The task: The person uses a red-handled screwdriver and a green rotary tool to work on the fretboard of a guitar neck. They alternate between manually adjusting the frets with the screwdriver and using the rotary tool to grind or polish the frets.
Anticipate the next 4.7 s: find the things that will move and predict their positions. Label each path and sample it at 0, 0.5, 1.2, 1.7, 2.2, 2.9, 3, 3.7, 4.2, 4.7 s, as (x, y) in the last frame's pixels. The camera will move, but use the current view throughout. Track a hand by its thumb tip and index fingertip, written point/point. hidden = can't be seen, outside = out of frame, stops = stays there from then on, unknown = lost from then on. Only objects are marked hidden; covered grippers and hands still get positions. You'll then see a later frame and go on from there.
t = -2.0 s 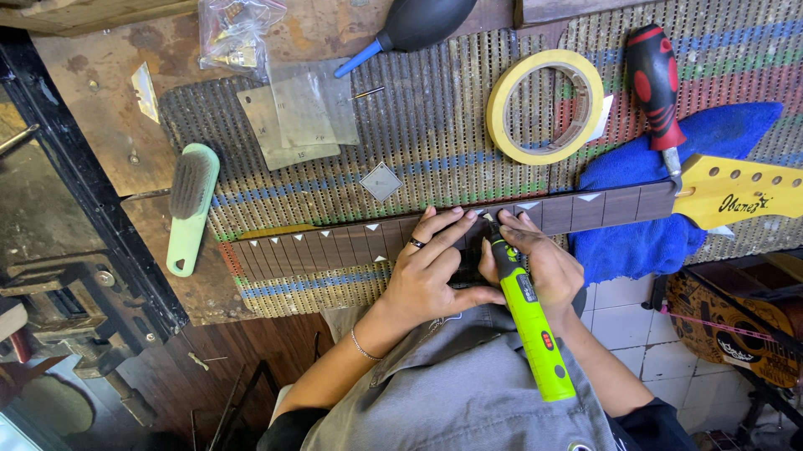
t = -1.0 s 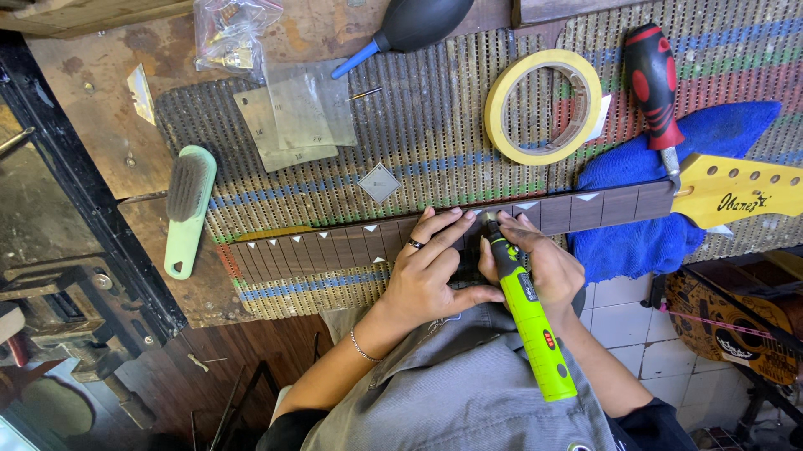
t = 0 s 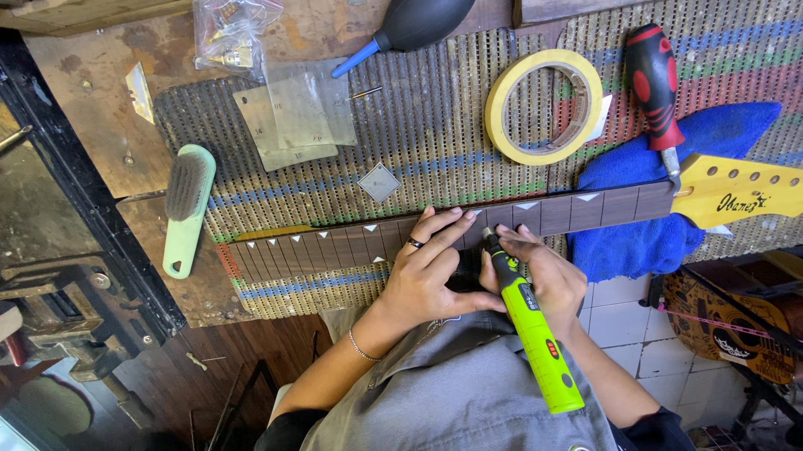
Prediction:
green rotary tool: (531, 324) (532, 339) (527, 315) (523, 312) (512, 327) (524, 339) (525, 340) (529, 274) (500, 239) (405, 144)
red and black handled screwdriver: (656, 98) (656, 98) (656, 98) (656, 98) (656, 98) (656, 98) (656, 98) (656, 98) (656, 98) (687, 85)
left hand: (512, 303)/(456, 269) (511, 311)/(455, 271) (506, 310)/(452, 272) (505, 304)/(453, 270) (492, 312)/(451, 272) (491, 304)/(453, 270) (492, 305)/(454, 272) (512, 333)/(514, 275) (482, 316)/(493, 252) (372, 210)/(366, 170)
right hand: (477, 274)/(504, 244) (485, 284)/(503, 262) (481, 246)/(501, 231) (480, 241)/(498, 229) (478, 257)/(493, 248) (484, 274)/(497, 262) (485, 273)/(498, 264) (523, 197)/(544, 191) (516, 175)/(539, 158) (675, 122)/(700, 126)

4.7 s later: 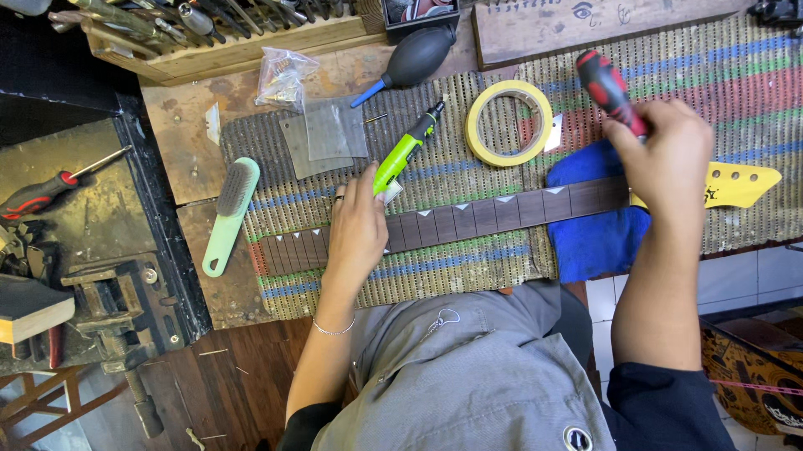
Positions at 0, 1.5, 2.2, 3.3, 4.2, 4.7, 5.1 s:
red and black handled screwdriver: (615, 101) (513, 278) (503, 277) (517, 273) (497, 192) (572, 270) (527, 276)
left hand: (378, 197)/(374, 165) (464, 242)/(455, 197) (465, 239)/(456, 194) (467, 236)/(454, 195) (473, 239)/(453, 202) (483, 254)/(483, 240) (477, 241)/(467, 194)
right hand: (609, 124)/(629, 126) (478, 234)/(485, 229) (472, 229)/(481, 224) (477, 227)/(482, 222) (464, 202)/(481, 209) (514, 235)/(517, 221) (485, 231)/(491, 220)

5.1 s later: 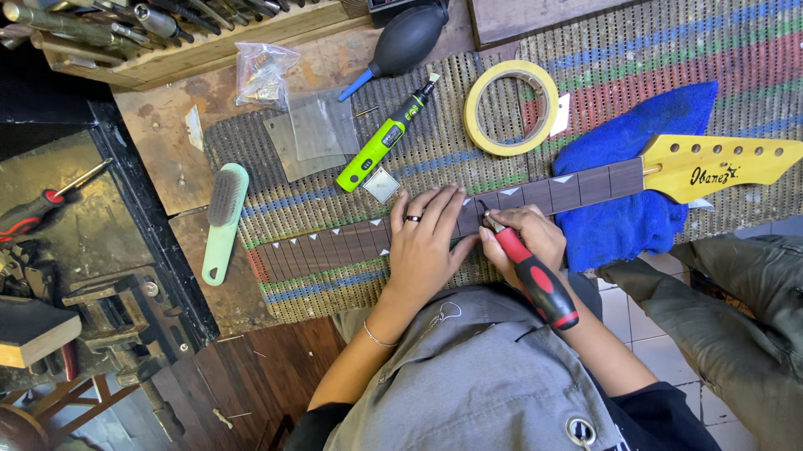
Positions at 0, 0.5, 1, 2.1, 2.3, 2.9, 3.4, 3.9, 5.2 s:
red and black handled screwdriver: (531, 272) (508, 276) (502, 283) (520, 298) (519, 296) (508, 223) (492, 188) (529, 284) (525, 286)
right hand: (485, 229)/(491, 217) (474, 231)/(479, 220) (474, 236)/(477, 228) (479, 249)/(483, 246) (479, 248)/(485, 246) (469, 226)/(479, 224) (466, 208)/(478, 217) (478, 255)/(487, 247) (479, 246)/(484, 240)

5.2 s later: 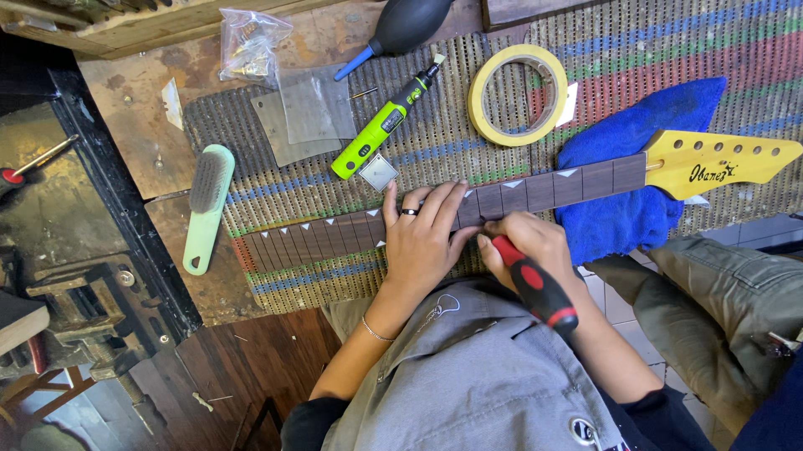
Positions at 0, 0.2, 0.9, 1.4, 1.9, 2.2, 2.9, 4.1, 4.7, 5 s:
red and black handled screwdriver: (529, 281) (522, 208) (513, 184) (527, 268) (593, 291) (526, 274) (504, 274) (518, 274) (510, 277) (576, 293)
left hand: (479, 226)/(463, 182) (477, 227)/(463, 182) (479, 228)/(463, 184) (478, 225)/(465, 180) (482, 241)/(484, 229) (478, 226)/(467, 179) stops
right hand: (484, 238)/(489, 232) (481, 210)/(488, 211) (477, 205)/(482, 209) (480, 228)/(490, 233) (534, 248)/(537, 231) (481, 233)/(492, 214) (474, 223)/(479, 212) (480, 228)/(486, 215) (475, 232)/(483, 218) (517, 243)/(520, 232)

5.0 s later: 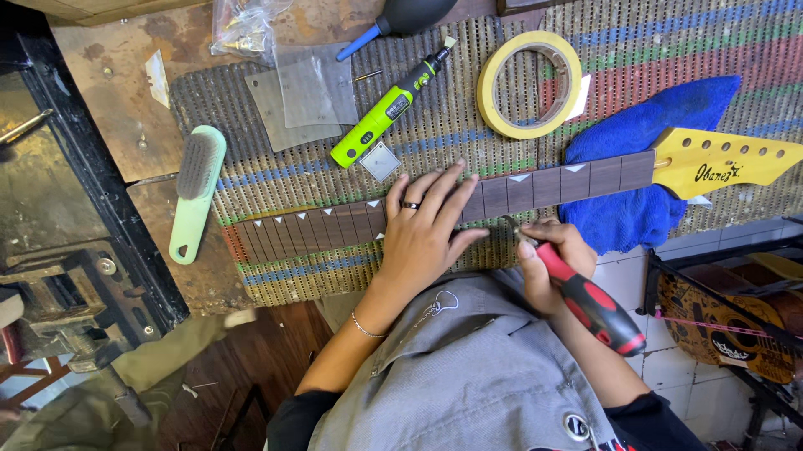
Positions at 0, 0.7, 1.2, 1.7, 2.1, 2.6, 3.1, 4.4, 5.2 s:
red and black handled screwdriver: (582, 294) (526, 137) (507, 130) (493, 130) (487, 108) (486, 104) (489, 106) (517, 153) (517, 282)
left hand: (489, 230)/(476, 175) (485, 205)/(485, 180) (489, 206)/(482, 185) (495, 218)/(470, 191) (487, 188)/(465, 196) (485, 187)/(469, 191) (486, 190)/(466, 193) (483, 209)/(468, 198) (479, 214)/(480, 180)
right hand: (524, 242)/(526, 230) (494, 137)/(565, 66) (481, 132)/(531, 66) (469, 135)/(512, 76) (464, 109)/(501, 48) (462, 108)/(500, 41) (466, 109)/(508, 47) (486, 153)/(562, 122) (482, 270)/(495, 261)

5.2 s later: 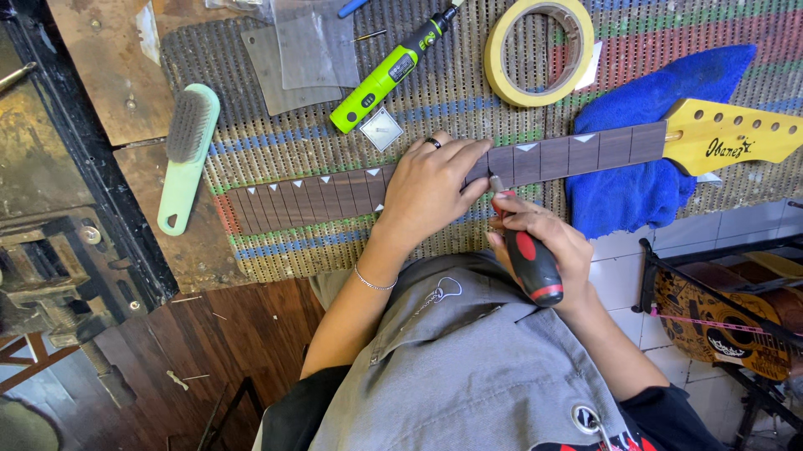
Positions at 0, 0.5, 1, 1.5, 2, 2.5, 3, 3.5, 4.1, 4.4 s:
red and black handled screwdriver: (526, 248) (518, 250) (609, 262) (524, 89) (510, 83) (489, 72) (499, 42) (495, 40) (506, 33) (500, 26)
left hand: (485, 181)/(487, 145) (485, 189)/(487, 143) (491, 170)/(486, 145) (465, 147)/(472, 128) (468, 149)/(473, 139) (492, 163)/(465, 157) (488, 143)/(469, 151) (484, 141)/(468, 139) (474, 142)/(471, 138) (488, 141)/(465, 139)
right hand: (488, 237)/(503, 225) (489, 229)/(494, 218) (572, 249)/(610, 228) (494, 85)/(543, 26) (481, 83)/(525, 31) (463, 75)/(503, 21) (471, 42)/outside (467, 41)/outside (485, 46)/(510, 32) (481, 33)/(506, 38)

